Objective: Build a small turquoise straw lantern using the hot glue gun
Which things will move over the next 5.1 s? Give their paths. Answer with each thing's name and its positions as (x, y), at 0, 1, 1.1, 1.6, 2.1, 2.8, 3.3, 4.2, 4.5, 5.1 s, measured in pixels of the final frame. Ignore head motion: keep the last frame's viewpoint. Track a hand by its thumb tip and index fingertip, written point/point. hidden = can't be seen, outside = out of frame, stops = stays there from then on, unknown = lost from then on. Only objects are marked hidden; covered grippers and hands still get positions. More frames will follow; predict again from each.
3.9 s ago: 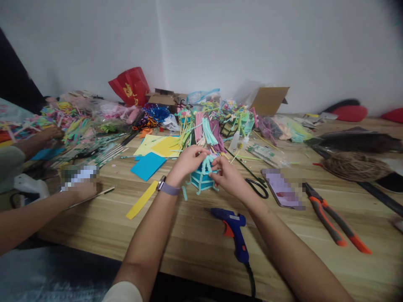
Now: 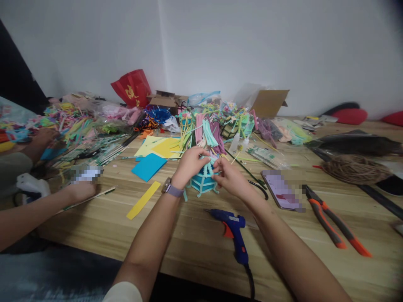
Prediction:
short turquoise straw piece: (185, 196) (185, 196) (185, 196) (179, 195) (205, 164) hidden hidden hidden hidden hidden
left hand: (208, 159)/(210, 156) (207, 158)/(208, 157) (206, 160)/(208, 157) (196, 162)/(206, 152) (194, 162)/(206, 157) (201, 159)/(205, 160) (199, 161)/(203, 162) (198, 163)/(206, 156) (194, 156)/(194, 161) (200, 165)/(201, 170)
right hand: (213, 176)/(214, 169) (201, 205)/(203, 214) (197, 205)/(199, 212) (188, 200)/(184, 203) (206, 169)/(207, 175) (223, 155)/(227, 160) (232, 160)/(235, 166) (200, 175)/(206, 178) (201, 174)/(209, 176) (199, 179)/(204, 180)

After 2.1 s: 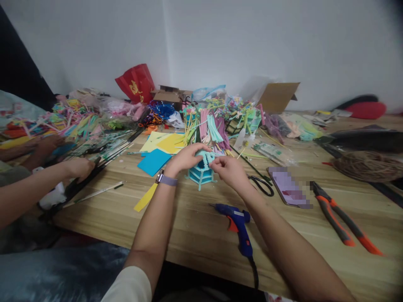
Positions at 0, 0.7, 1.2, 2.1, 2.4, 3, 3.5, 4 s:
left hand: (199, 157)/(211, 152) (206, 154)/(210, 156) (204, 156)/(208, 158) (204, 159)/(211, 151) (199, 151)/(199, 156) (205, 160)/(206, 166) (205, 161)/(205, 167) (201, 164)/(204, 171)
right hand: (211, 164)/(212, 170) (229, 150)/(232, 156) (237, 155)/(240, 161) (205, 171)/(211, 173) (206, 169)/(214, 171) (204, 174)/(209, 175) (203, 177)/(208, 176) (201, 176)/(210, 176)

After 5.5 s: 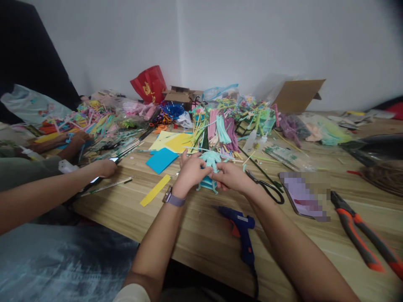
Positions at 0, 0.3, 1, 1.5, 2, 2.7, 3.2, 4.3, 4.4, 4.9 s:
blue hot glue gun: (241, 225) (241, 225) (241, 225) (241, 225) (241, 225) (241, 225) (255, 216) (247, 183) stops
short turquoise straw piece: hidden hidden (216, 160) (218, 161) (215, 167) (241, 195) (240, 194) hidden hidden hidden
right hand: (209, 175)/(214, 178) (211, 179)/(215, 177) (218, 162)/(218, 162) (223, 162)/(221, 164) (219, 167)/(220, 172) (245, 200)/(253, 209) (249, 229)/(258, 235) (232, 183)/(234, 188) (232, 182)/(234, 188) (231, 181)/(232, 190)

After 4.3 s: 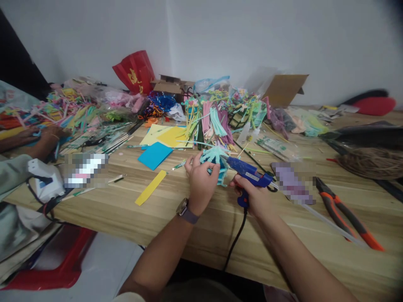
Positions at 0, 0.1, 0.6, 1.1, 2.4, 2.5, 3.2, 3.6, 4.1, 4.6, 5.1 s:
blue hot glue gun: (248, 174) (248, 174) (247, 174) (247, 174) (245, 175) (245, 176) (247, 181) (246, 182) (246, 182) (252, 187) (249, 188)
right hand: (234, 175)/(235, 180) (233, 175)/(234, 180) (232, 173)/(233, 183) (230, 174)/(233, 182) (230, 176)/(235, 184) (231, 176)/(236, 183) (233, 182)/(238, 188) (232, 183)/(238, 191) (231, 185)/(240, 194) (237, 190)/(238, 195) (233, 190)/(238, 198)

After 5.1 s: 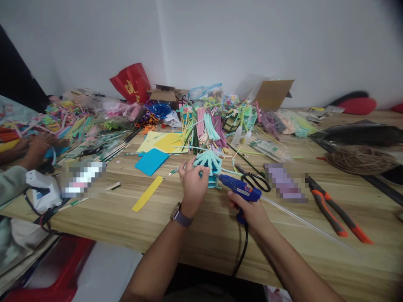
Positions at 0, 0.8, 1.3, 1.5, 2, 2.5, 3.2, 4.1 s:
blue hot glue gun: (241, 189) (240, 190) (238, 191) (235, 207) (237, 216) (234, 217) stops
short turquoise straw piece: hidden hidden hidden (234, 187) (234, 187) (236, 169) (211, 163) (209, 166)
right hand: (226, 191)/(232, 199) (226, 192)/(235, 205) (225, 195)/(233, 208) (227, 207)/(228, 213) (237, 209)/(249, 213) (234, 174)/(235, 178) (213, 165)/(217, 171) (208, 165)/(218, 171)

